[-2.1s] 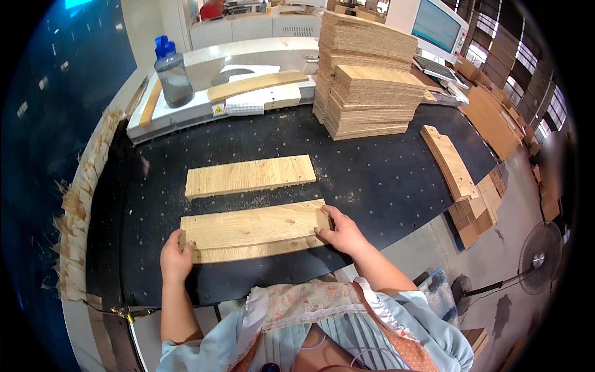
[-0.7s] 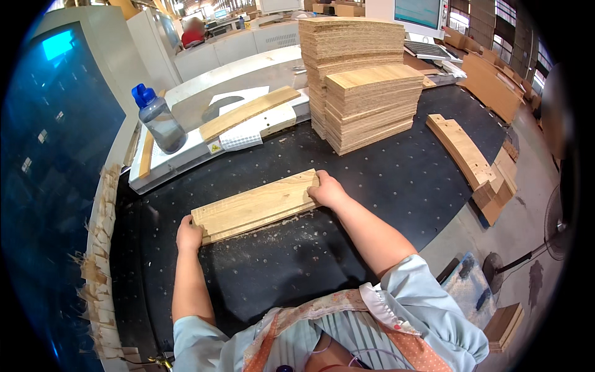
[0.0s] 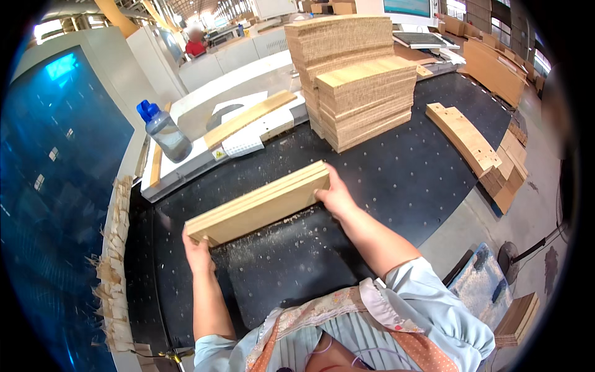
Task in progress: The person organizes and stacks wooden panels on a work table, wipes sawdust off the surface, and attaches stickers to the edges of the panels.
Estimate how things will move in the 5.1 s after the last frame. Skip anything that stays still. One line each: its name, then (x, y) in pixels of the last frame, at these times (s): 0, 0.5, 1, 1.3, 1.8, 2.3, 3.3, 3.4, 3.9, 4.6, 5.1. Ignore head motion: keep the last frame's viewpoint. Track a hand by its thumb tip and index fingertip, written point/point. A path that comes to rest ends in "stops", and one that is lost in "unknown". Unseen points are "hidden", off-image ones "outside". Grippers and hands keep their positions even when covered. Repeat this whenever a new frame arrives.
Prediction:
stack of drilled wooden panels: (258, 205) (304, 262) (303, 263) (301, 264) (314, 267) (327, 178) (254, 210) (270, 191) (221, 189) (255, 232) (416, 154)
left hand: (206, 236)/(189, 222) (249, 306)/(219, 287) (251, 303)/(230, 282) (265, 309)/(258, 290) (293, 292)/(281, 266) (301, 250)/(280, 232) (281, 252)/(252, 236) (267, 247)/(239, 231) (340, 235)/(347, 213) (275, 262)/(248, 238) (173, 354)/(163, 357)
right hand: (317, 191)/(322, 163) (368, 247)/(368, 210) (343, 258)/(318, 250) (341, 256)/(323, 251) (355, 257)/(336, 250) (317, 228)/(309, 225) (298, 253)/(292, 213) (317, 268)/(305, 235) (289, 262)/(286, 227) (293, 273)/(287, 241) (410, 205)/(406, 181)

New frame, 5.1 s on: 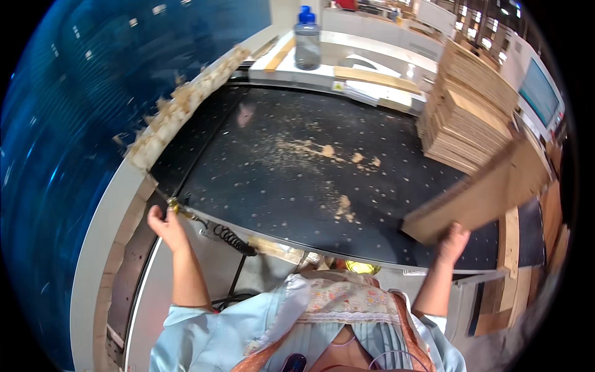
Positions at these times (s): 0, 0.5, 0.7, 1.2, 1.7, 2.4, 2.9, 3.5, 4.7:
stack of drilled wooden panels: (482, 193) (492, 221) (490, 225) (484, 226) (466, 192) (480, 205) (465, 202) (386, 162) (491, 241)
brass air blow gun: (175, 206) (187, 196) (311, 257) (207, 252) (246, 282) (184, 239) (181, 192) (174, 206) (174, 206)
left hand: (174, 205)/(161, 202) (205, 204)/(206, 191) (296, 263)/(295, 251) (205, 263)/(198, 260) (236, 288)/(230, 284) (193, 246)/(194, 247) (187, 198)/(182, 193) (240, 237)/(225, 221) (479, 255)/(477, 253)
right hand: (455, 225)/(460, 210) (469, 249)/(475, 231) (468, 251)/(475, 229) (468, 252)/(474, 231) (451, 223)/(454, 198) (455, 238)/(461, 215) (442, 236)/(449, 214) (419, 207)/(437, 188) (492, 265)/(503, 256)

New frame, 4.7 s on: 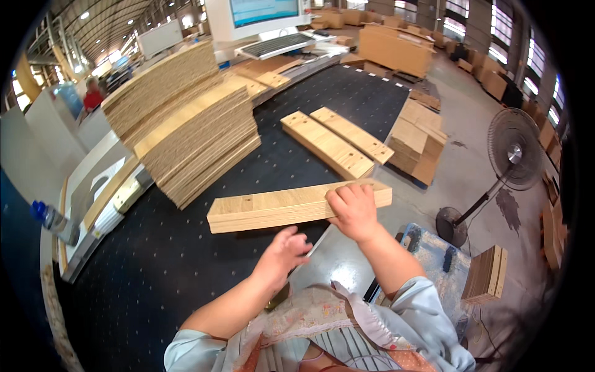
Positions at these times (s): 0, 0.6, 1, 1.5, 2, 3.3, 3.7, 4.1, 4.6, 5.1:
stack of drilled wooden panels: (299, 206) (316, 208) (334, 173) (353, 125) (351, 130) (290, 192) (260, 258) (218, 282) (209, 289) (196, 295)
left hand: (296, 241)/(300, 230) (298, 214)/(302, 206) (330, 183)/(324, 175) (341, 136)/(338, 136) (308, 195)/(293, 182) (339, 207)/(338, 199) (273, 270)/(241, 238) (235, 297)/(217, 262) (226, 295)/(216, 269) (150, 249)/(139, 237)
right hand: (331, 215)/(330, 198) (339, 247)/(338, 216) (366, 221)/(367, 177) (385, 168)/(383, 134) (369, 152)/(369, 128) (328, 192)/(298, 175) (300, 248)/(262, 241) (263, 282)/(224, 264) (165, 222)/(162, 197) (150, 189)/(153, 175)

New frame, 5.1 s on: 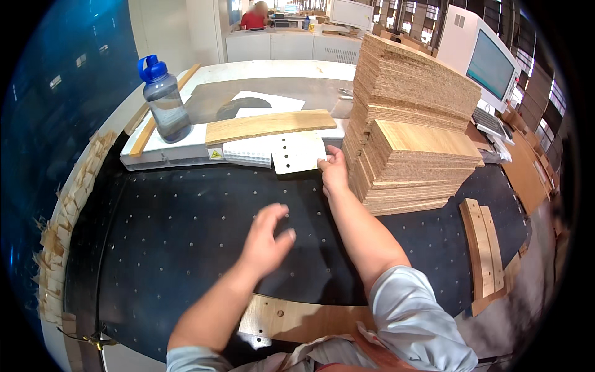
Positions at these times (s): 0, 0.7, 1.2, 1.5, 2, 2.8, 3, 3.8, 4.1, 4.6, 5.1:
stack of drilled wooden panels: (307, 321) (307, 321) (307, 321) (307, 321) (307, 321) (307, 321) (307, 321) (307, 321) (342, 315) (344, 302) (370, 336)
small round stickers: hidden hidden hidden (311, 152) hidden hidden hidden (326, 198) (440, 307) (436, 334) (475, 358)
left hand: (291, 235)/(284, 210) (279, 157)/(279, 153) (278, 156)/(279, 153) (285, 159)/(283, 154) (291, 154)/(285, 147) (296, 154)/(287, 143) (298, 153)/(289, 143) (303, 193)/(301, 191) (323, 344)/(356, 308) (321, 336)/(353, 305) outside/(398, 346)
right hand: (317, 159)/(327, 147) (288, 153)/(285, 146) (281, 154)/(281, 151) (308, 149)/(311, 146) (302, 151)/(300, 142) (301, 151)/(301, 142) (303, 149)/(303, 141) (330, 199)/(336, 189) (441, 308)/(454, 300) (436, 336)/(443, 324) (472, 361)/(482, 347)

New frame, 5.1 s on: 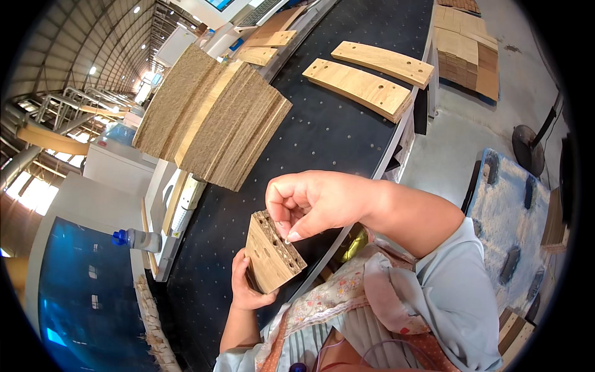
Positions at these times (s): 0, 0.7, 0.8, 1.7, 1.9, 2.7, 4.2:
stack of drilled wooden panels: (271, 255) (272, 259) (272, 259) (270, 255) (270, 256) (275, 260) (380, 237)
small round stickers: (289, 237) (284, 259) (284, 260) (282, 245) (284, 262) (283, 268) hidden
left hand: (280, 288)/(247, 257) (278, 293)/(246, 267) (279, 294)/(246, 268) (277, 291)/(243, 268) (276, 291)/(242, 269) (279, 290)/(245, 271) (363, 261)/(395, 236)
right hand: (292, 242)/(279, 223) (285, 262)/(275, 252) (285, 262)/(275, 253) (281, 250)/(276, 225) (283, 265)/(278, 252) (285, 269)/(285, 261) (396, 279)/(407, 239)

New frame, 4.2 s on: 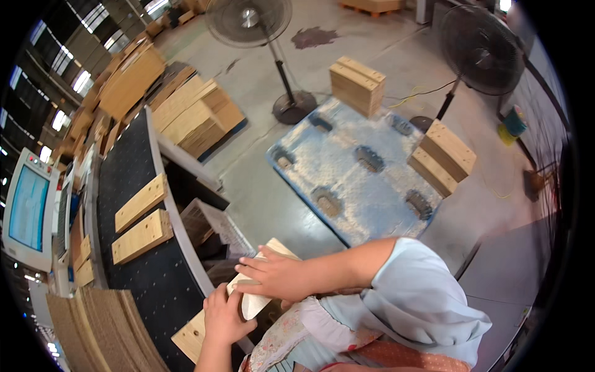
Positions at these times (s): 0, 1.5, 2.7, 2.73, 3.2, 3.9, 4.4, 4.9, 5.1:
stack of drilled wooden panels: (237, 299) (289, 85) (358, 66) (358, 67) (358, 69) (365, 69) stops
left hand: (253, 320)/(240, 288) (283, 81)/(298, 83) (309, 136)/(300, 145) (309, 137)/(300, 146) (313, 143)/(305, 149) (308, 145)/(300, 151) (283, 144)/(282, 144) (250, 154)/(248, 152) (245, 187)/(244, 186)
right hand: (282, 300)/(239, 282) (309, 125)/(319, 101) (374, 83)/(375, 71) (375, 83)/(375, 71) (375, 85)/(376, 72) (377, 92)/(381, 78) (354, 194)/(361, 196) (360, 198)/(367, 198) (354, 162)/(362, 159)

